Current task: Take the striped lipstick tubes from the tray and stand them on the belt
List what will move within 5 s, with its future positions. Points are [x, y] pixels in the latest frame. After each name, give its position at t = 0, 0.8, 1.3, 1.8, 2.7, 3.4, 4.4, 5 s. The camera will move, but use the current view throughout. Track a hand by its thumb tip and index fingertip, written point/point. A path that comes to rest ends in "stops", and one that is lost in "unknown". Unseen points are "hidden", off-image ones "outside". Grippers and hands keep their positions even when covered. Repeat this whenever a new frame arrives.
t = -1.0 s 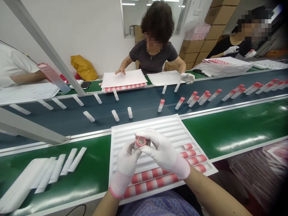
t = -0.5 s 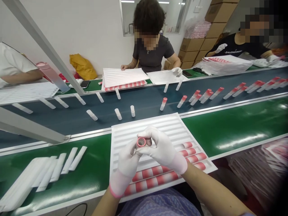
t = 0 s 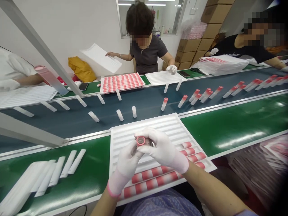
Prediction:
red and white lipstick tube: [141, 141] [141, 141] [139, 140] [141, 134] hidden [165, 105] stops
red and white lipstick tube: [136, 178] [136, 178] [136, 178] [136, 178] hidden hidden [125, 137] [130, 145]
white tube: [134, 112] [134, 112] [134, 112] [134, 112] hidden [93, 188] [116, 151] hidden
left hand: [145, 146]/[147, 144] [147, 146]/[147, 150] [146, 143]/[145, 148] [148, 137]/[146, 133] [117, 109]/[111, 104] [92, 162]/[91, 156] [124, 150]/[131, 139] [130, 150]/[135, 143]
right hand: [139, 146]/[135, 141] [138, 147]/[135, 140] [138, 145]/[134, 139] [141, 136]/[139, 131] [144, 109]/[142, 106] [106, 168]/[101, 164] [130, 136]/[126, 126] [128, 151]/[129, 144]

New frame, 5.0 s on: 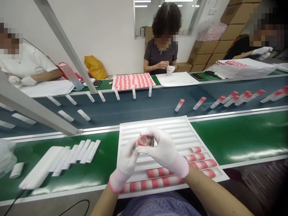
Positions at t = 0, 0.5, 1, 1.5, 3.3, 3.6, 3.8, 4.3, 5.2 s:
red and white lipstick tube: [144, 140] [140, 142] [152, 108] [182, 105] stops
red and white lipstick tube: [153, 173] [153, 173] [153, 173] hidden [140, 136] [145, 107] [147, 109] [164, 106] [164, 106]
red and white lipstick tube: [164, 172] [164, 172] [164, 172] [164, 172] [164, 172] [164, 172] [164, 172] [158, 162] [146, 140]
white tube: [94, 151] [94, 151] [94, 151] [104, 148] hidden hidden hidden hidden hidden
white tube: hidden hidden hidden hidden [90, 150] [90, 150] [90, 150] [122, 139] hidden
left hand: [140, 146]/[144, 140] [148, 149]/[148, 144] [96, 149]/[95, 148] [101, 149]/[101, 150] [142, 143]/[141, 133] [110, 144]/[107, 136] [94, 154]/[92, 147] [123, 143]/[123, 138] [143, 146]/[147, 139]
right hand: [139, 146]/[140, 140] [136, 149]/[136, 145] [151, 107]/[152, 105] [156, 175]/[150, 174] [138, 141]/[135, 135] [144, 109]/[144, 106] [147, 109]/[150, 102] [164, 169]/[164, 174] [142, 145]/[140, 137]

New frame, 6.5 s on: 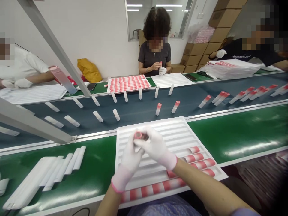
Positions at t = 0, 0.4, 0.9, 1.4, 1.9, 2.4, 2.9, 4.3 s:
red and white lipstick tube: [138, 136] [147, 109] [153, 111] stops
red and white lipstick tube: [172, 173] [172, 173] [163, 152] [154, 130] [153, 139] [147, 142] [146, 140] [158, 110]
white tube: [116, 115] [116, 115] [129, 119] [151, 141] hidden hidden hidden hidden
white tube: [98, 117] [98, 117] [98, 117] [98, 117] [98, 117] [98, 117] [98, 117] [131, 119]
left hand: [143, 143]/[139, 130] [122, 115]/[113, 110] [129, 122]/[130, 117] [150, 145]/[152, 140] [146, 147]/[147, 141] [144, 148]/[145, 141] [143, 146]/[144, 139] [133, 123]/[132, 117]
right hand: [137, 137]/[138, 134] [145, 109]/[147, 106] [172, 172]/[174, 175] [155, 128]/[153, 123] [147, 143]/[149, 137] [142, 147]/[145, 141] [142, 146]/[144, 140] [182, 167]/[187, 170]

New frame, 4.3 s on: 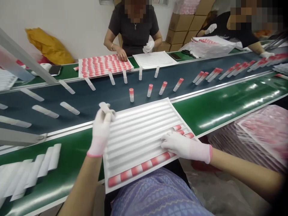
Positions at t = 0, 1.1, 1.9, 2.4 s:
red and white lipstick tube: hidden [141, 119] [131, 129] [125, 130]
white tube: [105, 109] [125, 131] hidden hidden
left hand: [111, 112]/[110, 106] [128, 132]/[132, 130] [128, 134]/[128, 128] [127, 135]/[127, 128]
right hand: [164, 147]/[168, 149] [141, 123]/[138, 116] [127, 133]/[122, 114] [120, 136]/[124, 129]

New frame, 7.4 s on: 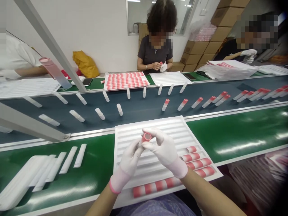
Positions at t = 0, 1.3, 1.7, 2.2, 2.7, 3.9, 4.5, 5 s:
red and white lipstick tube: [147, 137] [140, 139] [145, 126] [157, 106] [172, 108] stops
red and white lipstick tube: [139, 191] [139, 191] [139, 191] [139, 191] hidden [143, 145] [142, 146] [154, 108]
white tube: [120, 110] [120, 110] [120, 110] [132, 107] [125, 129] hidden hidden hidden
white tube: [100, 114] [100, 114] [100, 114] [100, 114] [100, 114] [100, 114] [100, 114] [129, 110]
left hand: [144, 146]/[147, 141] [140, 145]/[144, 142] [143, 139]/[136, 125] [134, 110]/[132, 108] [128, 130]/[130, 128] [141, 150]/[146, 143] [146, 151]/[146, 144] [132, 111]/[128, 107]
right hand: [143, 142]/[142, 131] [137, 144]/[137, 140] [145, 126]/[146, 123] [155, 111]/[159, 104] [140, 182]/[136, 187] [138, 150]/[139, 144] [137, 150]/[139, 147] [152, 108]/[155, 103]

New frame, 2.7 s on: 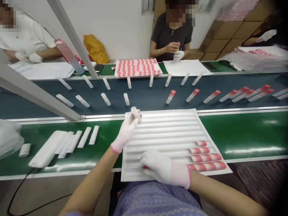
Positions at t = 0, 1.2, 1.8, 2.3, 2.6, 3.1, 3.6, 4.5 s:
red and white lipstick tube: hidden [160, 129] [159, 128] [167, 97] [175, 99] stops
red and white lipstick tube: [164, 169] [164, 169] [164, 169] [164, 169] [166, 149] [171, 119] [159, 129] [156, 127]
white tube: [126, 99] [126, 99] [126, 99] [139, 97] [137, 104] [157, 131] hidden hidden
left hand: [139, 117]/[141, 115] [151, 136]/[156, 131] [155, 137]/[156, 131] [142, 99]/[138, 95] [138, 104]/[138, 103] [152, 133]/[156, 131] [153, 134]/[156, 130] [153, 133]/[155, 128]
right hand: [146, 164]/[143, 167] [148, 135]/[151, 129] [147, 135]/[149, 132] [163, 98]/[167, 93] [160, 168]/[154, 165] [166, 120]/[164, 111] [153, 133]/[154, 127] [149, 133]/[152, 132]

